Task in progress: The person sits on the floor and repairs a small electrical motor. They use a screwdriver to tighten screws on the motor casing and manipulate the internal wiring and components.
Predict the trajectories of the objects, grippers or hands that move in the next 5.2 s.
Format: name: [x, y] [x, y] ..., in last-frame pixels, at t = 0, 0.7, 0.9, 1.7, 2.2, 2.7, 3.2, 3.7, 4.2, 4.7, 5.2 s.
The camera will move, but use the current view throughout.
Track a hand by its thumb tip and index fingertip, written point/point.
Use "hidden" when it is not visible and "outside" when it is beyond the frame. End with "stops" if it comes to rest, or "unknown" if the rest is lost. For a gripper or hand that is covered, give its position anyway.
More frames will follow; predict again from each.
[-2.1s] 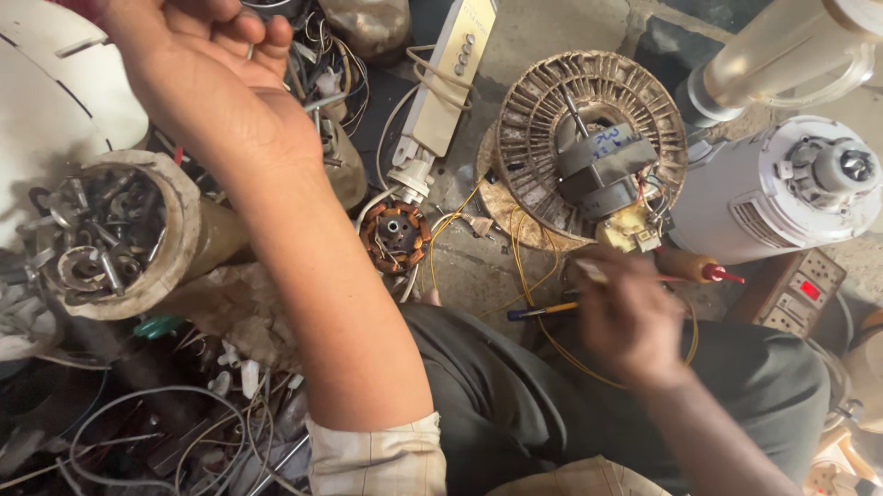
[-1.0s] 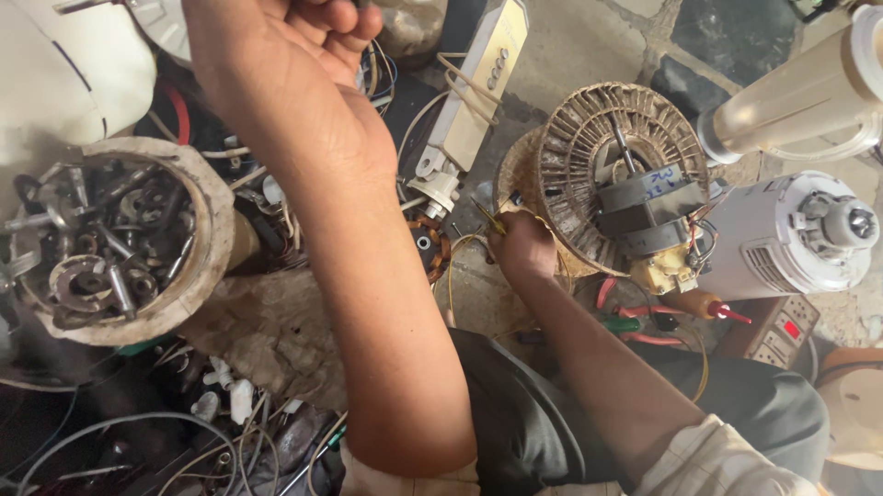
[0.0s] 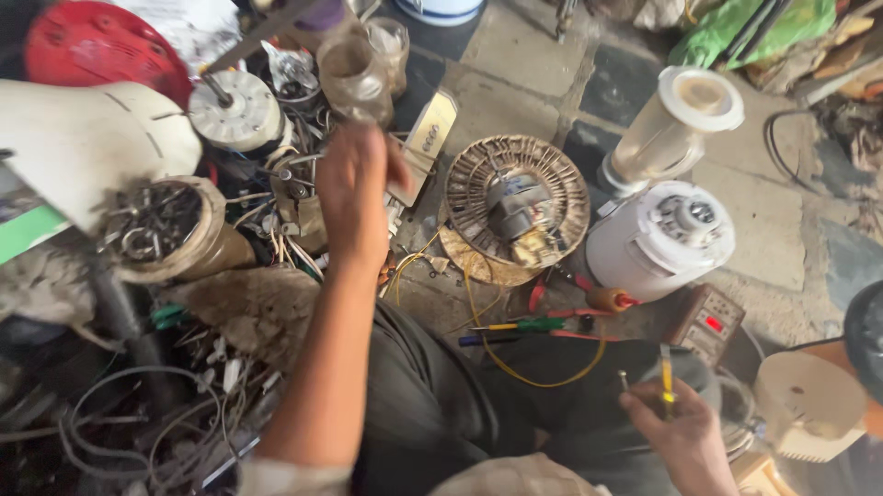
yellow-handled screwdriver: [666, 382] [643, 400] [620, 404] [569, 329] [579, 289] [560, 232] [566, 222] [575, 222] [584, 220] [585, 220] [574, 253]
small grey electric motor: [519, 211] [519, 211] [519, 211] [519, 211] [519, 211] [519, 211] [564, 202] [566, 207] stops
long metal screw: [624, 382] [610, 399] [598, 412] [537, 293] hidden hidden hidden hidden hidden hidden hidden
left hand: [370, 141]/[385, 144] [633, 424]/[629, 400] [615, 423]/[592, 417] [547, 301]/[525, 311] [535, 251]/[520, 273] [530, 197]/[516, 209] [541, 197]/[541, 194] [543, 187]/[540, 188] [561, 186]/[550, 186] [547, 196]/[547, 190] [539, 191]/[542, 187]
right hand: [625, 401]/[632, 394] [612, 413]/[604, 401] [592, 420]/[582, 413] [554, 348]/[565, 339] [562, 303]/[571, 298] [558, 240]/[573, 239] [560, 228]/[579, 227] [567, 236]/[583, 220] [565, 231]/[584, 222] [575, 229]/[589, 222] [574, 272]/[582, 249]

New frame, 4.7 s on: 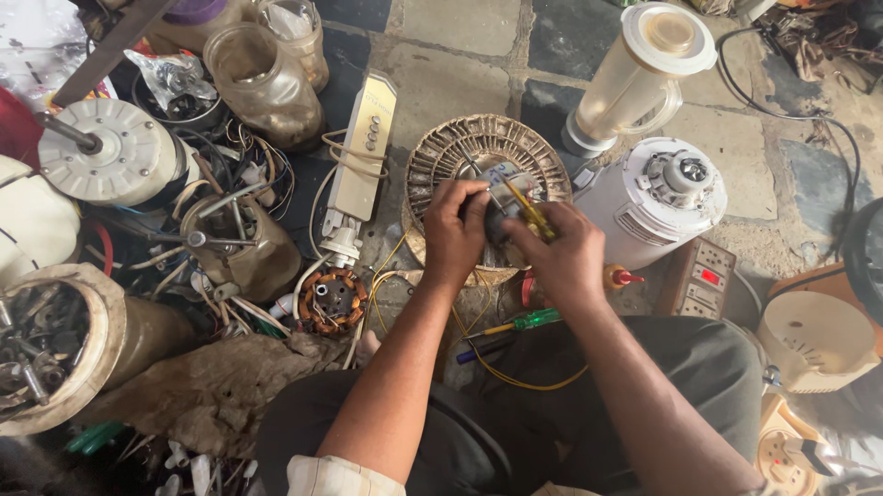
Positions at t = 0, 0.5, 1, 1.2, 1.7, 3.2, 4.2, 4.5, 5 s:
yellow-handled screwdriver: [528, 211] [524, 248] [522, 242] [525, 244] [513, 228] [511, 227] [515, 230] [522, 241] [516, 231]
small grey electric motor: [508, 204] [501, 210] [492, 208] [491, 210] [480, 208] [513, 199] [521, 206] [507, 205] [498, 203]
right hand: [520, 222]/[533, 211] [528, 268]/[532, 241] [525, 256]/[527, 235] [522, 251]/[532, 235] [520, 245]/[525, 226] [523, 249]/[527, 234] [526, 248]/[532, 237] [514, 254]/[525, 229] [526, 247]/[525, 229]

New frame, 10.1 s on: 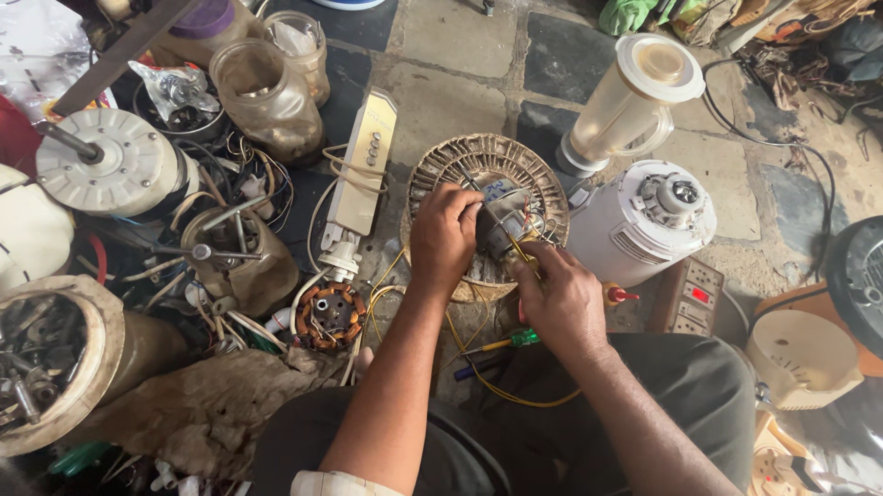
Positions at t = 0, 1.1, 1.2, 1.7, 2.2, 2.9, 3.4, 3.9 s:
left hand: [477, 204]/[475, 197] [467, 211]/[479, 196] [466, 215]/[479, 197] [470, 217]/[480, 197] [472, 215]/[480, 199] [472, 216]/[481, 200] [464, 227]/[480, 200] [472, 236]/[491, 191]
right hand: [518, 266]/[525, 247] [518, 261]/[526, 246] [518, 260]/[526, 244] [515, 261]/[527, 242] [514, 265]/[525, 241] [514, 263]/[526, 248] [516, 264]/[523, 246] [535, 250]/[537, 236]

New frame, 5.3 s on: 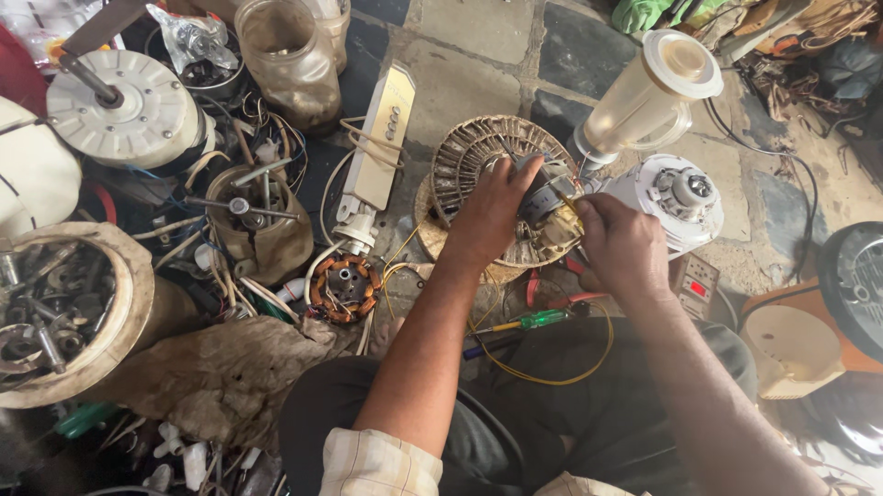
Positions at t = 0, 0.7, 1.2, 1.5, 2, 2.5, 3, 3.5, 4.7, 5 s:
yellow-handled screwdriver: [570, 205] [565, 218] [554, 212] [553, 215] [553, 217] [551, 213] hidden hidden hidden hidden
small grey electric motor: [542, 197] [538, 202] [536, 202] [532, 202] [536, 200] [532, 201] [529, 200] [530, 200] [517, 196] [517, 196]
left hand: [505, 210]/[536, 153] [507, 212]/[532, 159] [505, 216]/[531, 164] [503, 218]/[528, 165] [503, 226]/[527, 166] [505, 224]/[533, 167] [505, 216]/[527, 166] [502, 212]/[526, 164] [304, 88]/[272, 70] [309, 90]/[283, 73]
right hand: [574, 212]/[580, 203] [561, 223]/[570, 208] [563, 224]/[564, 214] [560, 223]/[562, 213] [560, 229]/[560, 214] [561, 227]/[553, 211] [557, 239]/[545, 202] [558, 217]/[547, 201] [396, 271]/[391, 246] [359, 257]/[362, 242]

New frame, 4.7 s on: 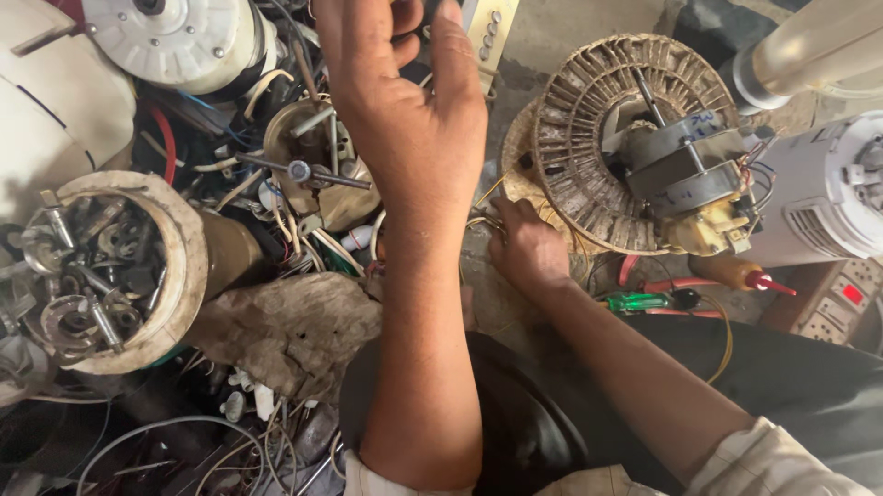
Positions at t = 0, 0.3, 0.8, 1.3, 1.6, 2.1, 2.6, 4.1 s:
yellow-handled screwdriver: hidden hidden hidden [736, 288] [731, 320] [785, 318] [772, 310] hidden
left hand: [450, 9]/outside [456, 12]/outside [514, 54]/[511, 13] [745, 310]/[757, 283] [783, 316]/[773, 301] [791, 333]/[766, 325] [778, 267]/[736, 259] [649, 116]/[645, 120]
right hand: [497, 231]/[495, 202] [458, 210]/[462, 193] [488, 215]/[497, 205] [708, 283]/[690, 287] [736, 287]/[706, 307] [753, 336]/[743, 329] [748, 317]/[732, 322] [772, 205]/[767, 210]

